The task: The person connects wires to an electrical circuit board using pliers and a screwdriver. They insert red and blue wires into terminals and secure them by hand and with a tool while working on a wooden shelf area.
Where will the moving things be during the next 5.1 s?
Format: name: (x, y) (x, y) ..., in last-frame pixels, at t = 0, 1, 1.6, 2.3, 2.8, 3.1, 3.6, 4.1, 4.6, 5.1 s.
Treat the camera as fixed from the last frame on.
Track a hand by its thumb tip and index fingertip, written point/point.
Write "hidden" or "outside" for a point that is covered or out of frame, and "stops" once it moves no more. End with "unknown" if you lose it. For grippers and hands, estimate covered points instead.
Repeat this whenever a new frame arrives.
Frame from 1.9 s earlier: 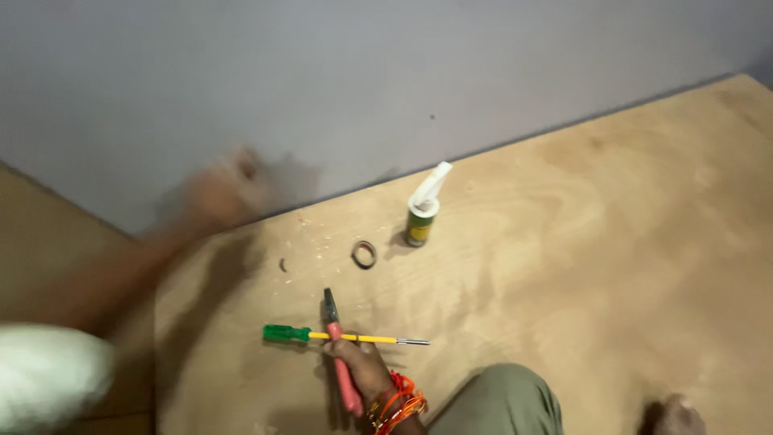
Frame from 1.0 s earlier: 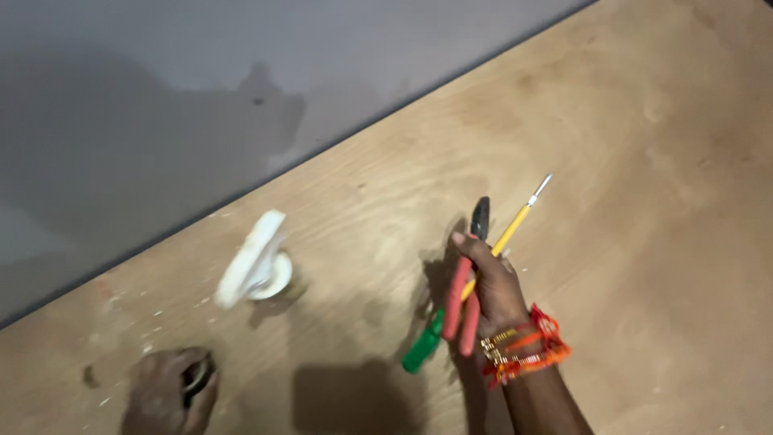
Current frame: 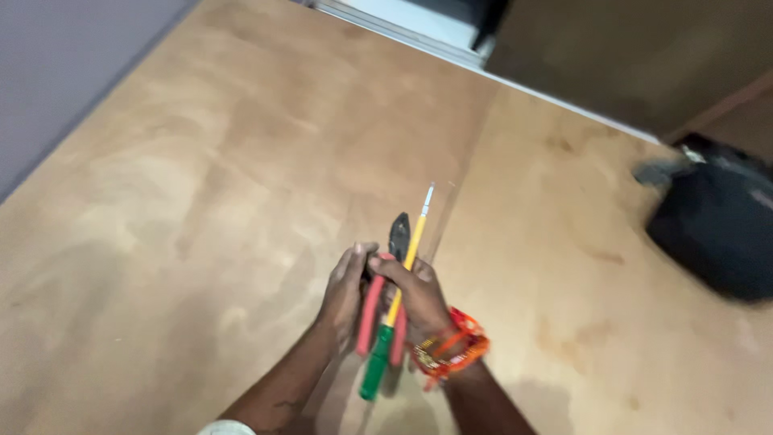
red-handled pliers: (386, 280) (432, 312) (425, 325) (476, 276) (534, 261) (562, 207) (602, 144) (639, 120) stops
yellow screwdriver with green handle: (399, 296) (428, 332) (453, 318) (490, 278) (551, 262) (568, 207) (601, 144) (643, 119) (645, 120) (641, 110)
small green plastic bag: hidden outside outside outside outside outside outside outside outside (771, 49)
left hand: (355, 252)/(373, 253) (445, 297)/(449, 304) (464, 289)/(466, 284) (510, 273)/(505, 266) (546, 261)/(541, 249) (567, 224)/(555, 214) (620, 150)/(607, 148) (655, 118)/(644, 116) (653, 122)/(642, 122) (659, 108)/(649, 119)
right hand: (374, 265)/(371, 265) (459, 266)/(427, 289) (467, 283)/(446, 300) (480, 263)/(472, 275) (527, 249)/(527, 248) (571, 210)/(563, 210) (631, 157)/(661, 134) (675, 130)/(683, 137) (682, 132)/(689, 125) (666, 135)/(683, 127)

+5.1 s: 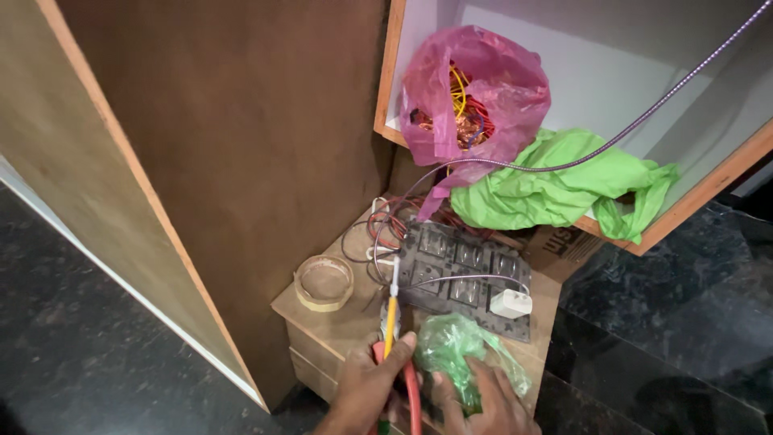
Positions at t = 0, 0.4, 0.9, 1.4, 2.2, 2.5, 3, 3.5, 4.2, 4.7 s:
red-handled pliers: (393, 356) (408, 344) (431, 308) (458, 266) (474, 265) (539, 260) stops
yellow screwdriver with green handle: (389, 338) (392, 330) (414, 307) (450, 269) (486, 263) (497, 271) stops
white charger with braided cable: (511, 303) (511, 303) (511, 303) (511, 303) (511, 303) (511, 303) (511, 303) (511, 303) (569, 234) (562, 237)
small green plastic bag: (465, 353) (473, 317) (491, 290) stops
left hand: (411, 342)/(407, 352) (400, 339)/(413, 343) (421, 310)/(418, 299) (437, 270)/(431, 265) (472, 275)/(436, 277) (508, 173)/(466, 136) (543, 76)/(522, 86) (535, 97)/(523, 69) (494, 177)/(469, 154) (512, 228)/(508, 217)
right hand: (440, 380)/(474, 358) (469, 345)/(492, 326) (496, 296)/(502, 271) (493, 308)/(482, 280) (519, 279)/(527, 268) (511, 281)/(517, 277) (484, 301)/(485, 298) (500, 294)/(506, 291) (507, 286)/(515, 280) (503, 262)/(506, 256)

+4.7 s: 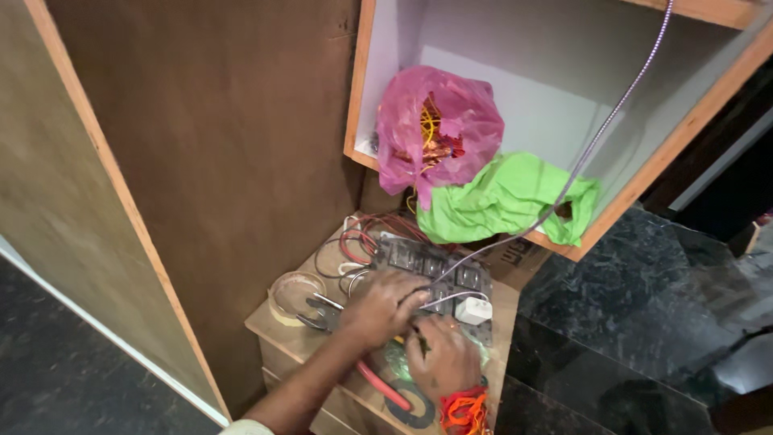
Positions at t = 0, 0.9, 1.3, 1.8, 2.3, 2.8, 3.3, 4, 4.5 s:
left hand: (421, 295)/(422, 283) (422, 301)/(420, 286) (405, 307)/(417, 289) (417, 304)/(421, 284) (415, 306)/(421, 289) (421, 306)/(425, 285) (402, 302)/(409, 259) (404, 286)/(360, 242) (391, 274)/(352, 240)
right hand: (409, 334)/(415, 327) (425, 339)/(420, 322) (434, 341)/(417, 308) (442, 339)/(432, 311) (432, 336)/(430, 316) (432, 334)/(429, 319) (410, 339)/(424, 321) (452, 320)/(487, 307) (455, 315)/(489, 308)

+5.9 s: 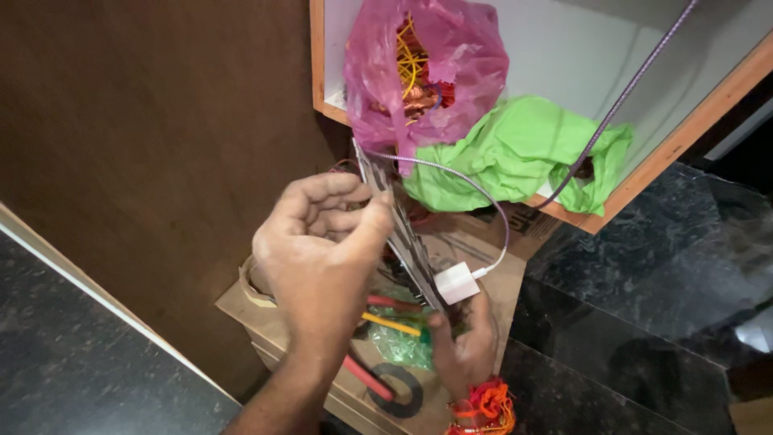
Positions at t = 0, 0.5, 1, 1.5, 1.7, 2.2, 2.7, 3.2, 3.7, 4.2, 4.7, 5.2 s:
switchboard with red and blue wires: (401, 236) (424, 237) (441, 227) (420, 228) (397, 244) (401, 255) (399, 255) (411, 258) (408, 263) stops
white charger with braided cable: (457, 283) (471, 276) (488, 275) hidden hidden hidden hidden hidden hidden hidden hidden hidden
left hand: (379, 194)/(348, 179) (424, 187)/(420, 159) (303, 246)/(295, 226) (291, 236)/(332, 249) (286, 243)/(328, 226) (280, 225)/(328, 219) (303, 200)/(343, 195) (321, 203)/(360, 207) (327, 205)/(351, 206) (329, 204)/(358, 214) (328, 203)/(353, 206) (329, 202)/(359, 210)
right hand: (433, 312)/(451, 276) (461, 292)/(458, 279) (485, 295)/(460, 308) (447, 298)/(403, 280) (405, 322)/(367, 299) (484, 337)/(435, 360) (479, 283)/(493, 261) (495, 287)/(481, 278) (501, 263)/(476, 250) (498, 276)/(476, 257) (490, 269)/(472, 259) (487, 268)/(468, 259)

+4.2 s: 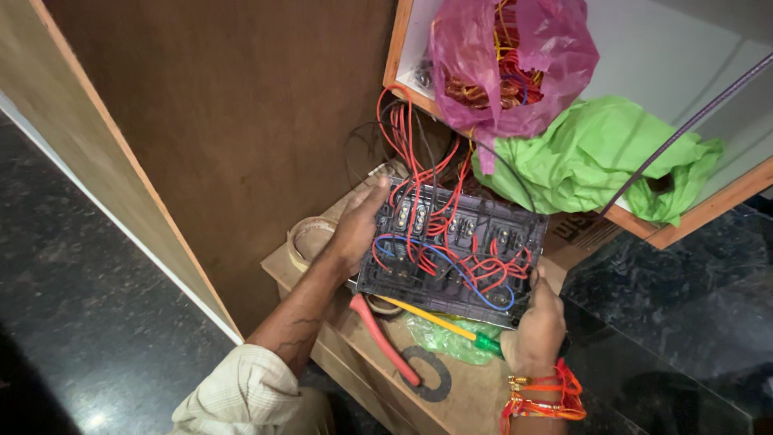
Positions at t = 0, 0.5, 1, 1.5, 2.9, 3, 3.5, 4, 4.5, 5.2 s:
left hand: (383, 179)/(410, 194) (382, 179)/(405, 186) (384, 178)/(410, 190) (383, 182)/(408, 195) (384, 183)/(410, 195) (385, 184)/(410, 196) (387, 186)/(411, 192) (387, 185)/(410, 190) (380, 184)/(404, 190) (372, 169)/(364, 164)
right hand: (543, 278)/(522, 256) (536, 270)/(517, 258) (533, 269)/(512, 257) (533, 267)/(511, 261) (530, 272)/(509, 262) (529, 273)/(508, 263) (541, 275)/(513, 263) (538, 275)/(513, 263) (546, 284)/(523, 266) (467, 274)/(553, 250)

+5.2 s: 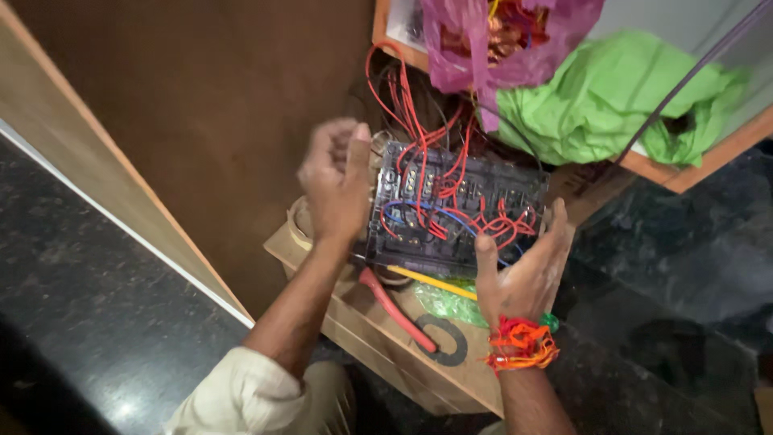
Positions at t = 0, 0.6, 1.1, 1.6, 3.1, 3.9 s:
left hand: (364, 131)/(355, 126) (474, 287)/(461, 218) (472, 252)/(456, 204) (429, 195)/(422, 168) (377, 172)/(382, 197) (387, 162)/(416, 173)
right hand: (474, 236)/(564, 203) (504, 243)/(588, 216) (515, 256)/(602, 226) (514, 251)/(598, 218) (507, 232)/(566, 214) (559, 232)/(564, 217)

